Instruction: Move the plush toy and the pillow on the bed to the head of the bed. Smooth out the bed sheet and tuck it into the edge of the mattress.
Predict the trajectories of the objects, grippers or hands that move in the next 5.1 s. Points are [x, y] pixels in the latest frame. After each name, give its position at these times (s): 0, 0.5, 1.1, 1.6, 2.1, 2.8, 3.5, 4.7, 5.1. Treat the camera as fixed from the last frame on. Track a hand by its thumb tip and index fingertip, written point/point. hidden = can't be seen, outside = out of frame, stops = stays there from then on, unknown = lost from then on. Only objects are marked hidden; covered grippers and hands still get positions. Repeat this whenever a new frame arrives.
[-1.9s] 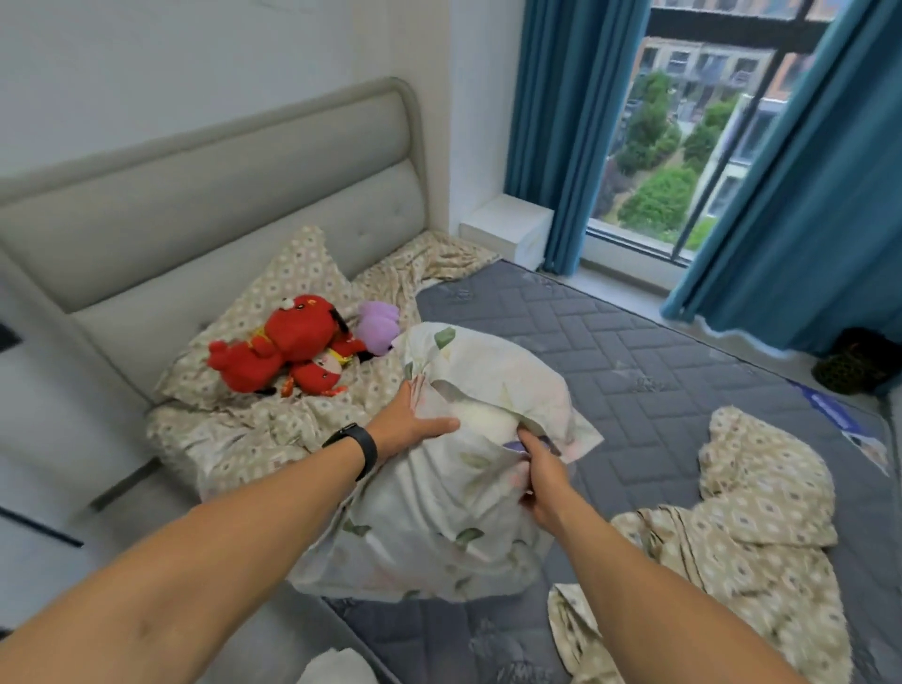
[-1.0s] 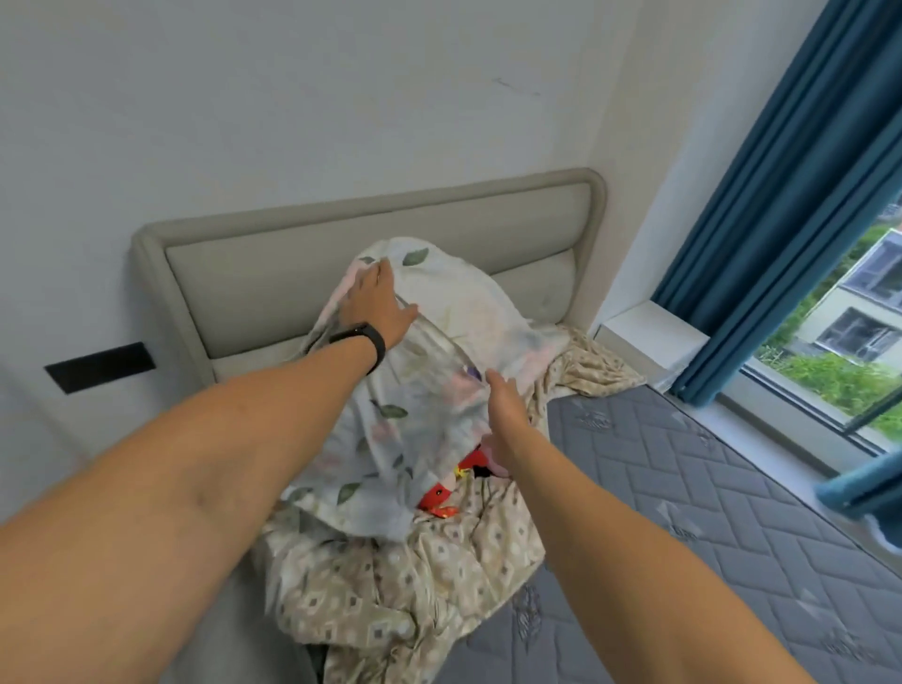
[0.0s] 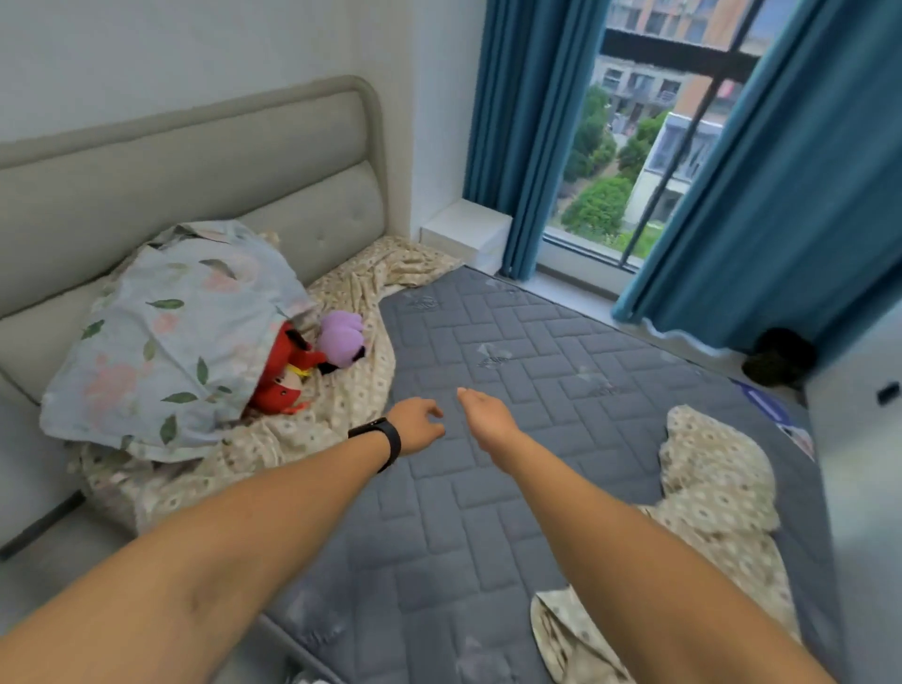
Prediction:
left hand: [442, 429]/[439, 417] [564, 619]/[557, 615] outside outside outside outside outside outside outside
right hand: [460, 389]/[460, 394] [636, 623]/[628, 642] outside outside outside outside outside outside [890, 546]/[880, 558]

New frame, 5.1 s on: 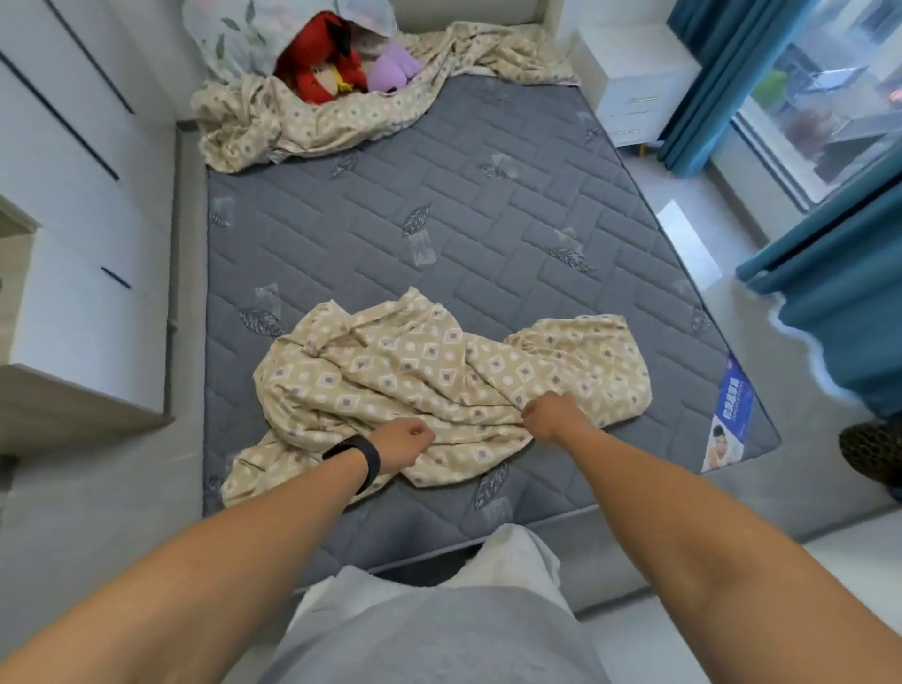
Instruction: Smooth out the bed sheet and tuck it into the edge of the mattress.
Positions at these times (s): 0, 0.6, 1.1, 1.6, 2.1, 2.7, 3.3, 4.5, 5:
beige patterned duvet cover: [430, 384] [430, 384] [432, 389] [455, 404] [454, 353] [432, 298] [410, 316] [429, 243] [411, 254]
left hand: [432, 432]/[430, 450] [535, 384]/[539, 395] [509, 396]/[510, 406] [526, 369]/[479, 305] [465, 214]/[479, 209] [518, 177]/[416, 80] [515, 214]/[479, 199] [468, 202]/[414, 97] [422, 84]/[425, 105]
right hand: [532, 414]/[526, 427] [572, 385]/[569, 381] [561, 376]/[566, 384] [533, 309]/[539, 327] [496, 263]/[508, 174] [479, 119]/[481, 99] [483, 208]/[460, 84] [523, 15]/[486, 38] [462, 74]/outside

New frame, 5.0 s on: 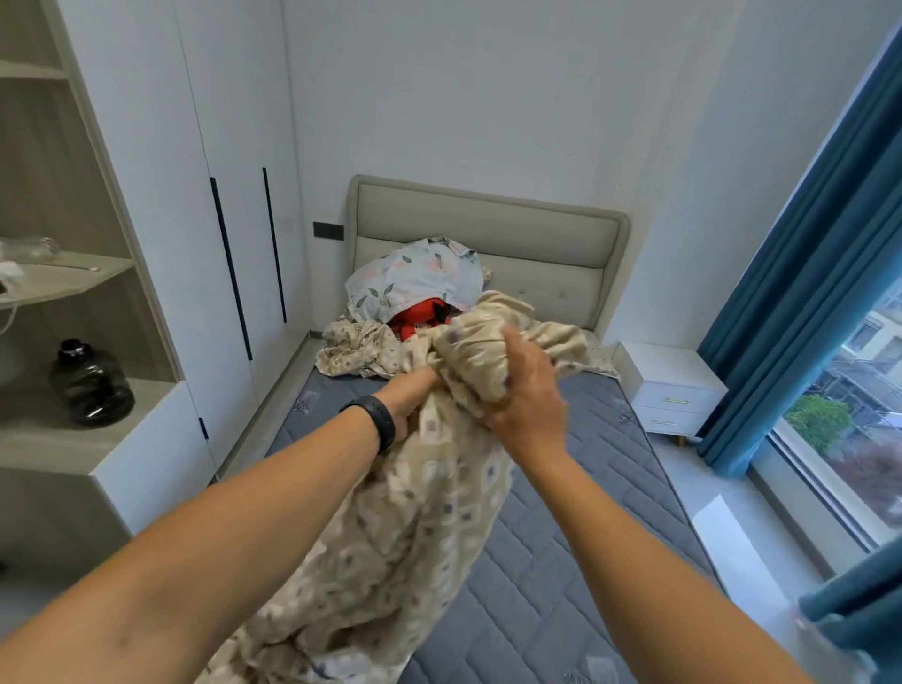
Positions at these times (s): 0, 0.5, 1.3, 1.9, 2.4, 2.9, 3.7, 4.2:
beige patterned duvet cover: [430, 479] [415, 482] [429, 491] [422, 512] [414, 576] [429, 525] [445, 510] [450, 516]
left hand: [456, 382]/[458, 390] [441, 353]/[456, 377] [420, 478]/[413, 461] [442, 378]/[418, 371] [459, 448]/[458, 430] [393, 561]/[367, 474] [467, 388]/[461, 393] [416, 421]/[414, 381]
right hand: [478, 386]/[510, 324] [437, 405]/[505, 330] [498, 376]/[513, 391] [452, 431]/[519, 374] [440, 491]/[451, 448] [508, 420]/[519, 415] [472, 458]/[500, 365] [490, 451]/[489, 416]

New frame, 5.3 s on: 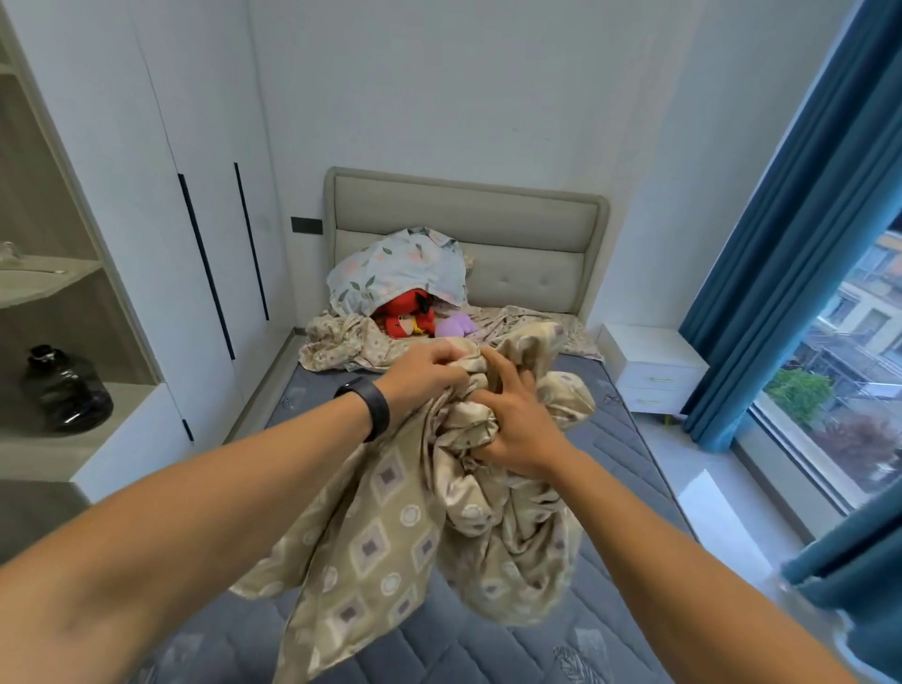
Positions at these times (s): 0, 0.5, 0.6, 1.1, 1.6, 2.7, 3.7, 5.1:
beige patterned duvet cover: [444, 487] [451, 494] [459, 480] [493, 454] [550, 512] [858, 528] outside [770, 308]
left hand: [468, 380]/[469, 375] [404, 469]/[395, 414] [398, 481]/[379, 429] [524, 499]/[453, 415] [576, 547]/[525, 472] [878, 567]/[792, 503] outside/[892, 502] [772, 328]/[752, 310]
right hand: [461, 439]/[457, 403] [469, 439]/[480, 409] [482, 415]/[493, 389] [540, 413]/[573, 408] [574, 479]/[605, 473] [863, 515]/[874, 502] outside [766, 305]/[763, 298]

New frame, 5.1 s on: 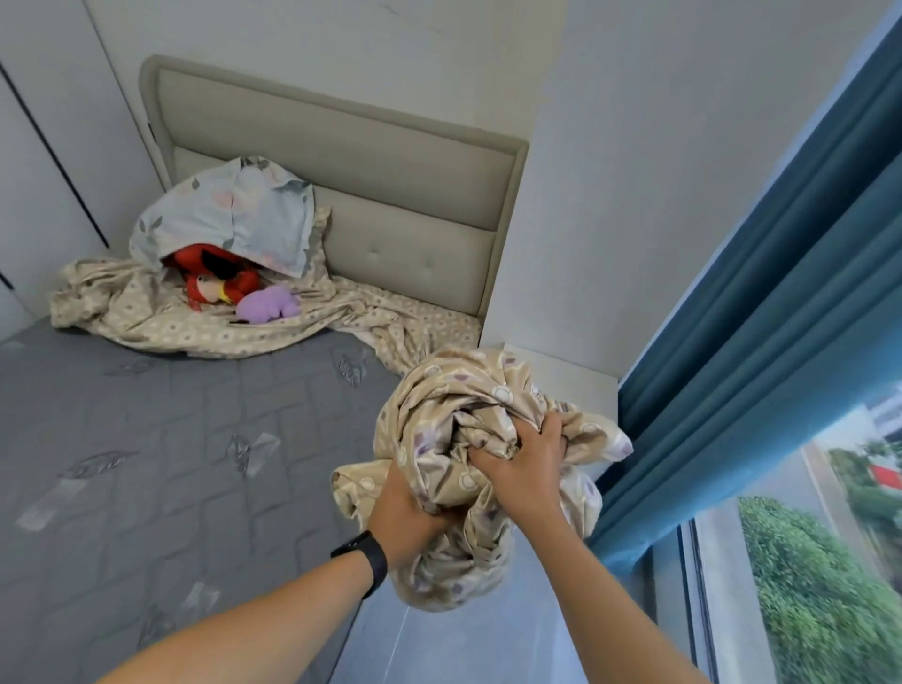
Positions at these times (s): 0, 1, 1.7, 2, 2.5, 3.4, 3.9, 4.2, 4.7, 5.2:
beige patterned duvet cover: [465, 458] [476, 325] [481, 348] [476, 342] [435, 296] [374, 305] stops
beige patterned bed sheet: [275, 329] [275, 329] [328, 337] [320, 327] [322, 320] [313, 334] [309, 338] [305, 334] [313, 333] [300, 340]
left hand: [465, 503]/[450, 444] [404, 291]/[402, 295] [396, 332]/[383, 338] [399, 305]/[406, 312] [386, 278]/[389, 287] [415, 312]/[415, 312] [392, 306]/[396, 313] [365, 300]/[368, 300] [428, 281]/[422, 286] [365, 284]/[373, 288]
right hand: [472, 447]/[488, 424] [465, 261]/[472, 249] [461, 278]/[470, 269] [462, 270]/[471, 262] [429, 219]/[433, 215] [436, 322]/[413, 329] [430, 312]/[440, 303] [447, 303]/[454, 299] [385, 290]/[393, 298] [393, 270]/[400, 287]

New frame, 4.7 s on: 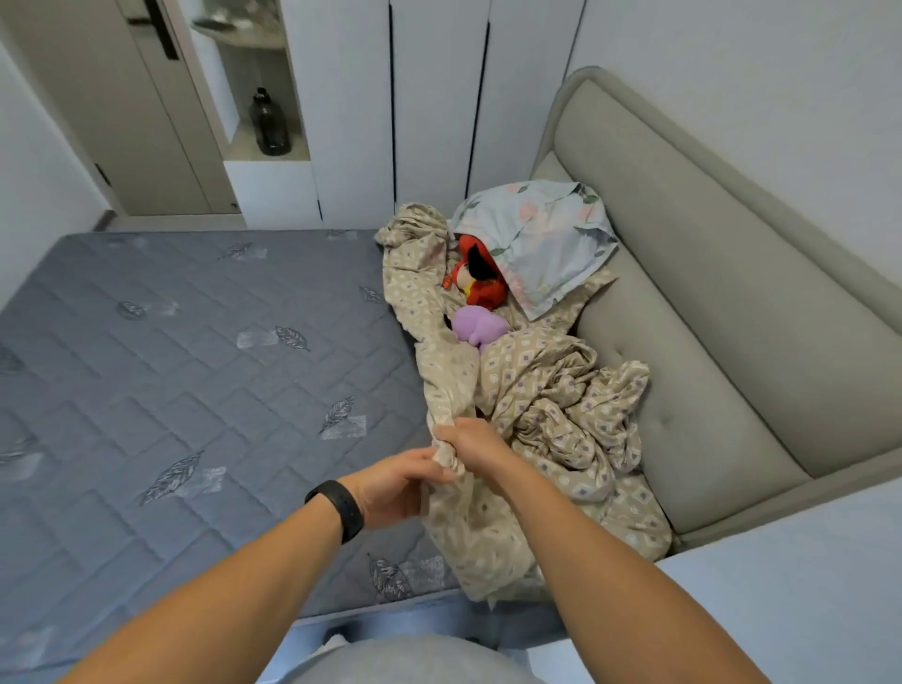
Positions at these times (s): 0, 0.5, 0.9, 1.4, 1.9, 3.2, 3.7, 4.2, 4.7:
beige patterned bed sheet: [448, 381] [426, 376] [414, 378] [381, 396] [362, 385] [84, 539] outside outside outside
left hand: [459, 475]/[475, 467] [428, 397]/[432, 409] [393, 421]/[395, 410] [350, 498]/[366, 483] [335, 423]/[356, 437] outside outside outside outside
right hand: [434, 425]/[434, 443] [454, 414]/[443, 441] [463, 423]/[466, 431] [360, 444]/[367, 455] [316, 469]/[324, 471] outside outside outside outside

